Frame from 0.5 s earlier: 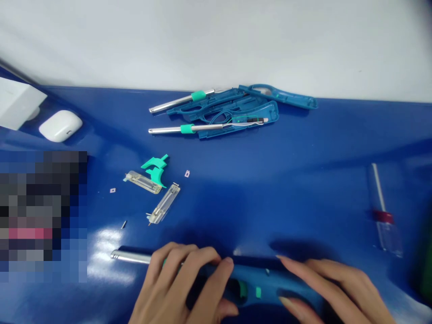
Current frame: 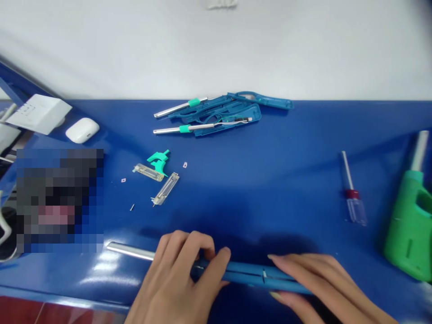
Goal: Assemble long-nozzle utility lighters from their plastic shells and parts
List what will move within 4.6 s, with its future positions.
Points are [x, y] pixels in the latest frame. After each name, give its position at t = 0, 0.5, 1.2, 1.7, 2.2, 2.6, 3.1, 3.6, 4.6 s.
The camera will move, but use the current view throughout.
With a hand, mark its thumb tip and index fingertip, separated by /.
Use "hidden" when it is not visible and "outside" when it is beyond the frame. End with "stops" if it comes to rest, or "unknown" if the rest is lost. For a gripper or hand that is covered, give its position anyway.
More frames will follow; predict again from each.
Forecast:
blue lighter body with metal nozzle: [233, 274] [250, 281] [255, 283] [259, 285] [267, 287] [269, 290] [243, 274] [241, 269] [237, 261]
blue plastic shell half: [260, 271] [268, 277] [271, 280] [272, 279] [275, 279] [276, 282] [291, 284] [284, 279] [272, 272]
left hand: [222, 266]/[229, 258] [237, 276]/[250, 271] [234, 283]/[242, 289] [242, 288]/[256, 266] [249, 282]/[272, 280] [257, 297]/[271, 286] [219, 288]/[228, 262] [206, 270]/[216, 263] [184, 250]/[227, 238]

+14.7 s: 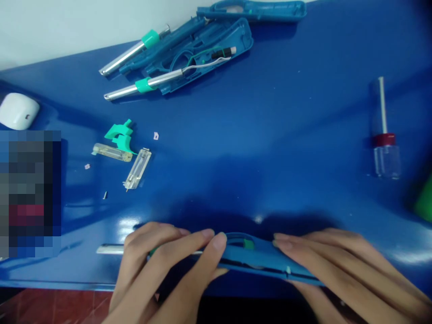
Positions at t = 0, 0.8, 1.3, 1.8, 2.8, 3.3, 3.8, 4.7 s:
blue lighter body with metal nozzle: [236, 263] [242, 228] [242, 234] [244, 236] [244, 236] [244, 235] [245, 234] [247, 237]
blue plastic shell half: [269, 256] [272, 230] [276, 240] [278, 241] [276, 238] [275, 236] [276, 235] [279, 239]
left hand: [198, 255]/[224, 244] [227, 229]/[229, 214] [215, 240]/[234, 219] [218, 239]/[233, 220] [212, 236]/[233, 215] [211, 238]/[233, 214] [207, 237]/[232, 213] [212, 238]/[232, 220]
right hand: [293, 261]/[277, 250] [288, 233]/[275, 213] [292, 237]/[275, 212] [297, 238]/[277, 214] [288, 244]/[271, 212] [289, 239]/[273, 210] [299, 237]/[270, 217] [287, 240]/[270, 213]

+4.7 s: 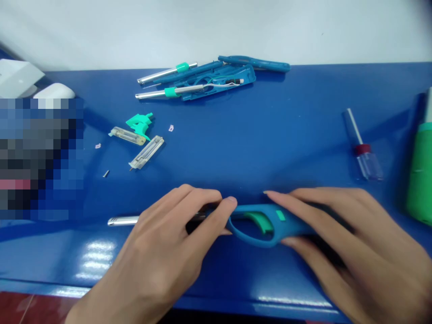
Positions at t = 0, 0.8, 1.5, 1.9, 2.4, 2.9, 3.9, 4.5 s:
blue lighter body with metal nozzle: [250, 224] [254, 228] [256, 228] [258, 227] [257, 229] [255, 231] [256, 233] [249, 236]
blue plastic shell half: [283, 222] [290, 227] [291, 228] [294, 228] [292, 230] [286, 231] [290, 235] [287, 238]
left hand: [211, 223]/[235, 204] [208, 221]/[242, 205] [223, 223]/[243, 205] [222, 224]/[243, 207] [225, 223]/[241, 210] [222, 229]/[238, 209] [208, 229]/[238, 209] [187, 232]/[239, 212]
right hand: [291, 233]/[273, 197] [288, 231]/[273, 200] [287, 235]/[272, 207] [298, 236]/[276, 209] [301, 239]/[276, 214] [293, 242]/[272, 213] [303, 241]/[273, 215] [288, 247]/[279, 217]

